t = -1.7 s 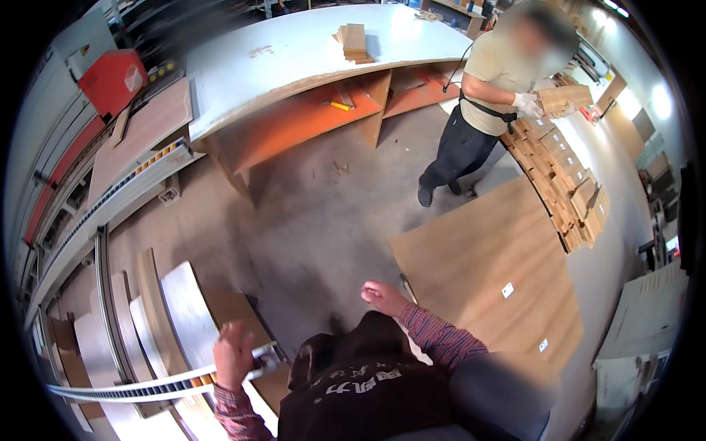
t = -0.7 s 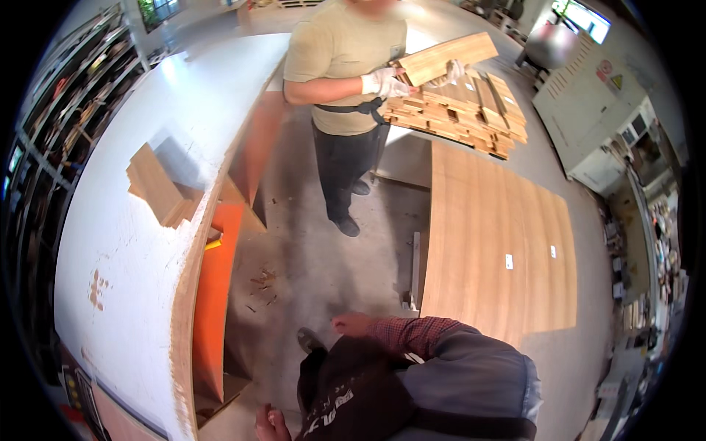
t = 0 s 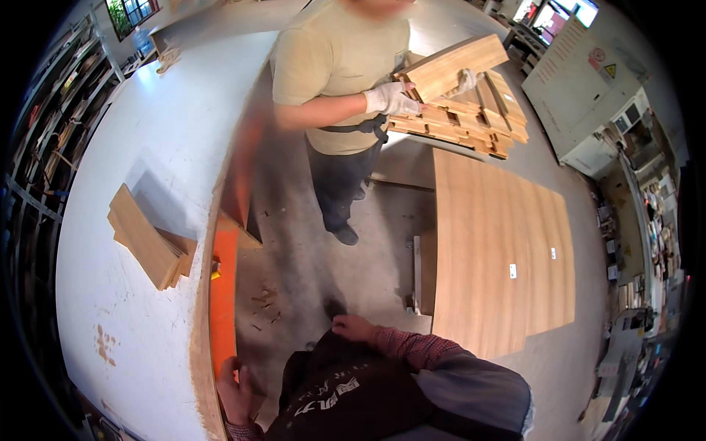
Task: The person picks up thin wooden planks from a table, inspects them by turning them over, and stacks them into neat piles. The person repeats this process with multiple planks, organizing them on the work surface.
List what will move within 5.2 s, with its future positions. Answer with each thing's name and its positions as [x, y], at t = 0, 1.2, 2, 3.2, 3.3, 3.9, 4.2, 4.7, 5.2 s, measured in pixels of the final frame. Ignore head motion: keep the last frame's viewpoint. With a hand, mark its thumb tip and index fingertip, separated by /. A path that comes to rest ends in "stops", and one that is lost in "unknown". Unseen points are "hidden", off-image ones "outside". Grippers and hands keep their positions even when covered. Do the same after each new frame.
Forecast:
stack of thin wooden planks: [143, 236] [137, 241] [113, 316] [143, 265] [139, 278] [148, 274] [145, 274] [155, 265] [186, 261]
left hand: [242, 371]/[237, 363] [150, 268]/[155, 265] [129, 329]/[127, 295] [172, 367]/[177, 341] [175, 350]/[176, 342] [176, 348]/[179, 335] [177, 347]/[181, 335] [179, 348]/[183, 332] [189, 349]/[140, 329]
right hand: [332, 329]/[334, 327] [162, 265]/[161, 238] [170, 299]/[166, 296] [119, 242]/[120, 245] [125, 241]/[126, 242] [137, 235]/[136, 236] unknown

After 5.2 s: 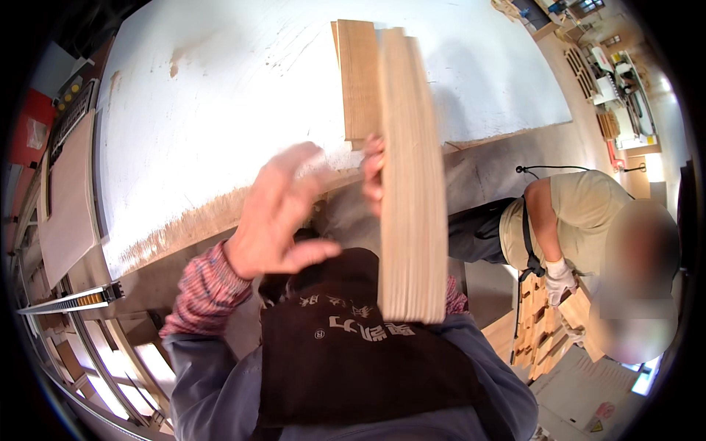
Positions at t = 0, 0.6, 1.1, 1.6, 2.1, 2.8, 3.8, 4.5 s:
stack of thin wooden planks: [413, 176] [287, 210] [253, 163] [254, 156] [256, 156] [257, 156] [270, 152] [256, 146]
left hand: [339, 246]/[328, 163] [309, 231]/[297, 175] [303, 163]/[281, 152] [263, 137]/[264, 114] [261, 137]/[259, 120] [264, 138]/[260, 120] [279, 144]/[274, 128] [279, 140]/[268, 128]
right hand: [415, 151]/[384, 142] [310, 205]/[267, 210] [340, 209]/[318, 213] [343, 203]/[338, 215] [338, 181]/[337, 195] [328, 209]/[331, 216] [333, 219]/[341, 222] [329, 209]/[340, 212]

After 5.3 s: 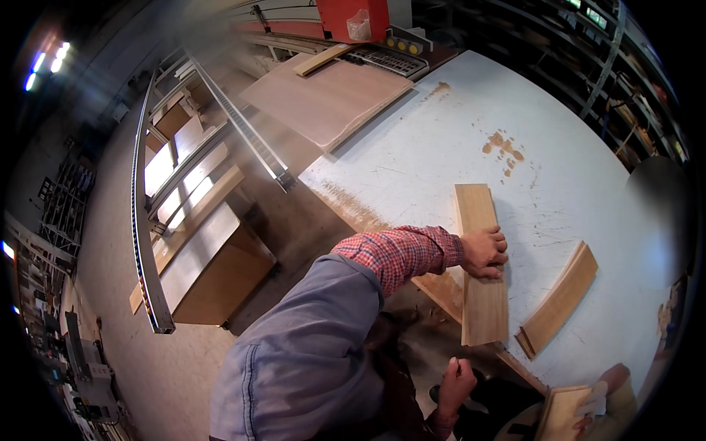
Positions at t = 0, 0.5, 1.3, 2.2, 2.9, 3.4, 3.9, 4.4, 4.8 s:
stack of thin wooden planks: [483, 266] [484, 268] [467, 256] [481, 259] [479, 259] [475, 259] [467, 259] [479, 252] [480, 246]
left hand: [497, 276]/[496, 261] [496, 276]/[496, 262] [485, 255]/[492, 241] [496, 268]/[493, 254] [492, 268]/[496, 252] [491, 268]/[492, 253] [485, 259]/[493, 248] [486, 257]/[499, 236] [389, 151]/[390, 127]
right hand: [453, 360]/[454, 371] [452, 358]/[451, 367] [441, 353]/[439, 360] [445, 352]/[447, 360] [443, 352]/[444, 360] [437, 353]/[439, 360] [424, 337]/[425, 343] [418, 311]/[418, 312] [447, 250]/[456, 238]

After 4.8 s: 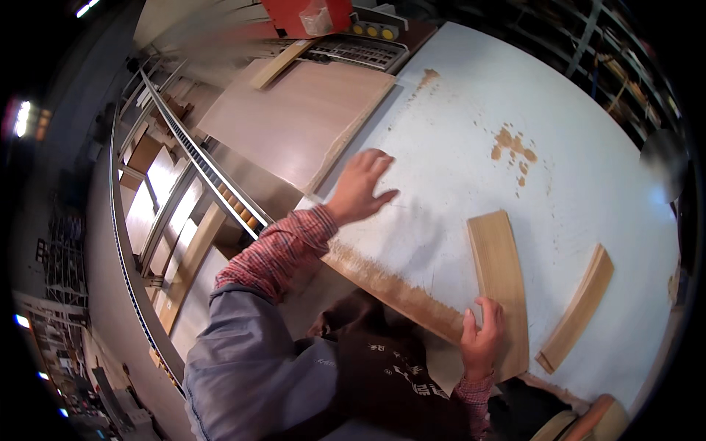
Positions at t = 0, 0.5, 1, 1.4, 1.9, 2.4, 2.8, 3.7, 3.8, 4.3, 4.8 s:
wooden plank with white label: [280, 64] [280, 64] [285, 63] [299, 63] [354, 106] [422, 258] [434, 301] [464, 344] [458, 345] [481, 395] [507, 433]
left hand: [394, 193]/[393, 160] [284, 94]/[271, 80] [276, 87]/[260, 76] [282, 92]/[270, 77] [293, 146]/[290, 109] [311, 223]/[327, 183] [326, 231]/[351, 198] [328, 254]/[347, 262] [333, 253]/[350, 263] [354, 282]/[366, 288] [407, 304]/[468, 305]
right hand: [468, 314]/[478, 301] [422, 278]/[437, 265] [425, 285]/[440, 276] [423, 285]/[437, 275] [423, 264]/[435, 254] [467, 288]/[458, 287] [464, 330]/[457, 329] [527, 347]/[524, 323] [525, 352]/[523, 326] [518, 378]/[516, 363] [482, 440]/[485, 414]

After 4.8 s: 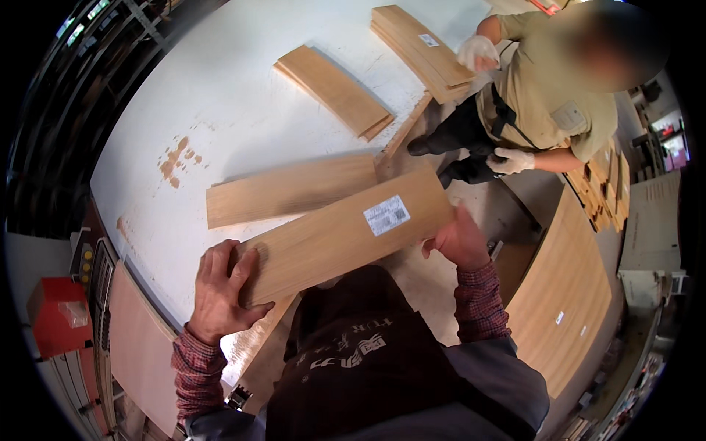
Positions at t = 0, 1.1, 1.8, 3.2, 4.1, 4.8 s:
stack of thin wooden planks: [292, 189] [292, 189] [292, 189] [293, 190] [289, 191] [310, 201]
wooden plank with white label: [344, 237] [397, 113] [409, 102] [506, 95] stops
left hand: [263, 305]/[255, 252] [261, 298]/[242, 276] [274, 308]/[260, 290] [276, 292]/[266, 275] [281, 226]/[271, 197] [307, 203]/[287, 181]
right hand: [455, 204]/[420, 202] [439, 175]/[430, 157] [440, 148]/[435, 135] [384, 191]/[379, 190] [385, 209]/[386, 207] [390, 202]/[389, 199]

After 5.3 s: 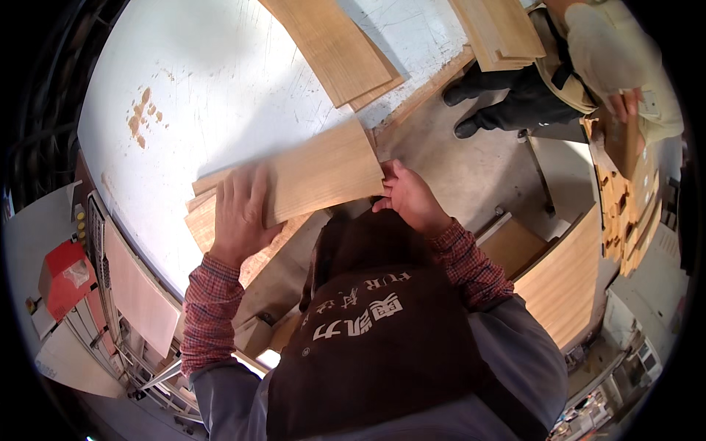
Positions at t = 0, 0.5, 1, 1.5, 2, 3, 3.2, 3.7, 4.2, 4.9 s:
stack of thin wooden planks: [287, 182] [278, 182] [274, 191] [274, 191] [278, 184] [267, 181] [268, 179] [282, 183] [287, 179] [289, 174]
left hand: [280, 225]/[263, 163] [259, 232]/[232, 185] [258, 239]/[240, 197] [262, 235]/[247, 192] [265, 234]/[247, 189] [239, 235]/[215, 194] [240, 234]/[215, 193] [279, 220]/[263, 178] [299, 210]/[289, 168] [302, 209]/[290, 167]
right hand: [394, 162]/[371, 170] [390, 168]/[381, 168] [349, 175]/[356, 158] [361, 175]/[367, 177] [361, 169]/[367, 172] [378, 179]/[376, 188] [380, 178]/[377, 186] [403, 153]/[386, 147] [392, 144]/[388, 133] [389, 143]/[388, 127]

